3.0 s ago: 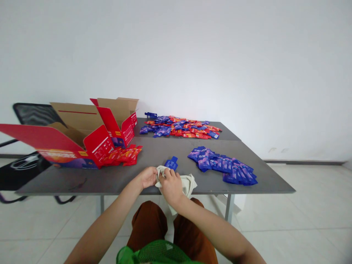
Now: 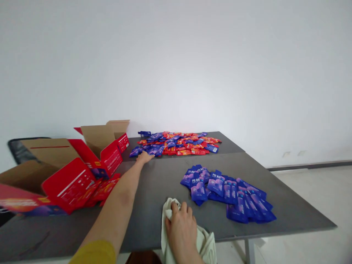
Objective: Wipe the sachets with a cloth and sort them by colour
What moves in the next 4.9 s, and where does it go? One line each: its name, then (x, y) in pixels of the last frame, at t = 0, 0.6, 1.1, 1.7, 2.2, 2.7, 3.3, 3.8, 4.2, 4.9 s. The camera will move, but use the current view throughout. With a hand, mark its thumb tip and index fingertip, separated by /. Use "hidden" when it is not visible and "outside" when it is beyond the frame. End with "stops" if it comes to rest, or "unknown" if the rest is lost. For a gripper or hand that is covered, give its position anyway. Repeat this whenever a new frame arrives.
white cloth: (190, 236) (186, 236) (185, 247) (180, 219) (172, 220) (179, 236) (173, 216) outside (165, 251) (161, 225)
blue sachet: (150, 153) (155, 158) (155, 210) (155, 202) (155, 195) (157, 200) (153, 199) (159, 202) (152, 193) (144, 212)
left hand: (156, 155)/(148, 152) (150, 161)/(148, 162) (159, 193)/(158, 185) (146, 240)/(158, 216) (148, 238)/(156, 220) (150, 231)/(155, 222) (149, 237)/(156, 220) (167, 223)/(159, 200) (146, 205)/(150, 201) (142, 214)/(145, 213)
right hand: (172, 218)/(173, 205) (172, 217)/(173, 204) (175, 216)/(174, 205) (158, 210)/(156, 203) (153, 207)/(156, 203) (156, 219)/(164, 216) (157, 202)/(162, 200) (174, 236)/(179, 237) (154, 221)/(155, 218) (148, 209)/(150, 205)

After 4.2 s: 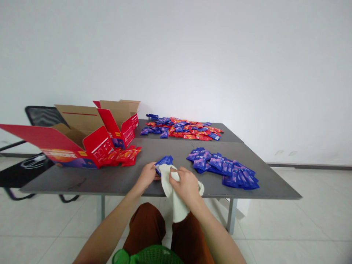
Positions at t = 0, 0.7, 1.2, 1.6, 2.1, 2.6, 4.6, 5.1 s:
white cloth: (178, 194) (172, 184) (181, 181) (177, 196) (182, 199) (203, 199) hidden (181, 188)
blue sachet: (163, 163) (156, 176) (161, 174) (158, 166) (188, 143) hidden (199, 164) (199, 164)
left hand: (161, 168)/(163, 167) (158, 174)/(160, 174) (156, 176)/(162, 173) (154, 169)/(155, 167) (185, 148)/(187, 143) unknown
right hand: (171, 176)/(170, 175) (162, 171)/(164, 170) (172, 168)/(173, 168) (168, 181)/(171, 179) (174, 185)/(174, 181) (199, 180)/(200, 180) unknown

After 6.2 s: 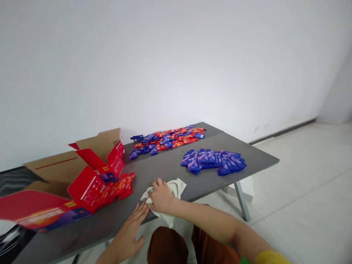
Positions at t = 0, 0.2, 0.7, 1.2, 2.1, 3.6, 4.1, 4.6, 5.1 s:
white cloth: (164, 199) (166, 195) (168, 195) (180, 215) (175, 201) (182, 198) (183, 199) (183, 198) (188, 199)
red sachet: (147, 205) (152, 205) (151, 203) (148, 205) (148, 203) hidden (110, 193) (139, 190) (144, 186)
left hand: (136, 234)/(150, 206) (139, 232)/(152, 203) (139, 233)/(153, 202) (143, 224)/(148, 217) (147, 201)/(146, 205) (107, 186)/(107, 183) (107, 195)/(107, 189) (127, 178)/(133, 178) (151, 194)/(151, 191)
right hand: (149, 201)/(152, 193) (151, 192)/(155, 186) (150, 196)/(155, 186) (164, 208)/(162, 204) (159, 193)/(161, 185) (170, 187)/(173, 186) (170, 187)/(173, 185) (170, 186)/(174, 186) (176, 186)/(179, 186)

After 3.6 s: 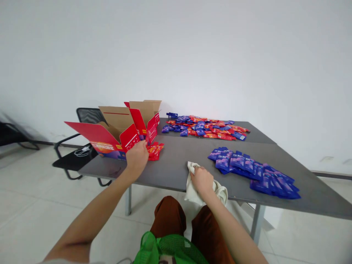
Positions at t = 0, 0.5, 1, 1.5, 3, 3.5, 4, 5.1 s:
white cloth: (201, 188) (202, 189) (202, 188) (208, 192) (209, 188) (206, 191) (206, 191) (194, 187)
red sachet: hidden (144, 152) (166, 161) (170, 160) hidden hidden hidden hidden
blue sachet: (184, 133) (184, 133) (184, 133) (184, 133) (184, 133) (184, 145) (183, 158) (185, 171)
left hand: (146, 146)/(145, 144) (142, 153)/(143, 148) (160, 147)/(165, 149) (174, 169)/(174, 167) (195, 127)/(191, 132) unknown
right hand: (193, 172)/(196, 173) (193, 172)/(195, 172) (193, 172)/(197, 173) (199, 174)/(202, 176) (200, 178)/(199, 173) (199, 177)/(200, 174) (201, 173)/(204, 175) (176, 178)/(179, 175)

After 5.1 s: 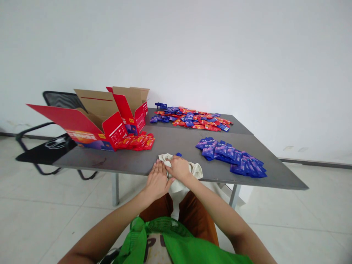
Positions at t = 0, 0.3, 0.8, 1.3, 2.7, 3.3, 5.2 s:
white cloth: (181, 173) (183, 165) (197, 174) (179, 170) (182, 177) (184, 184) (188, 176)
blue sachet: (174, 159) (167, 166) (167, 158) (166, 162) hidden (210, 151) (209, 153)
left hand: (174, 178)/(166, 163) (173, 179)/(164, 162) (160, 165)/(162, 165) (168, 160)/(170, 160) unknown
right hand: (165, 165)/(168, 163) (169, 158)/(174, 158) (189, 160)/(192, 162) (171, 152)/(176, 155) (177, 163)/(180, 161) (179, 169)/(182, 166) (184, 160)/(187, 165)

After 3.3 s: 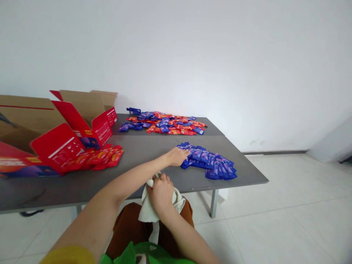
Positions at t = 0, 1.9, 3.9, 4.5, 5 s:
white cloth: (157, 202) (161, 192) (155, 173) (160, 171) (157, 173)
blue sachet: hidden (144, 146) (139, 179) (147, 161) (142, 170)
left hand: (187, 157)/(192, 152) (139, 145)/(140, 143) (148, 186)/(146, 191) (138, 168)/(140, 167) (141, 167)/(141, 171)
right hand: (151, 185)/(155, 181) (156, 174)/(161, 179) (147, 163)/(148, 160) (171, 156)/(169, 156) (145, 162)/(149, 162)

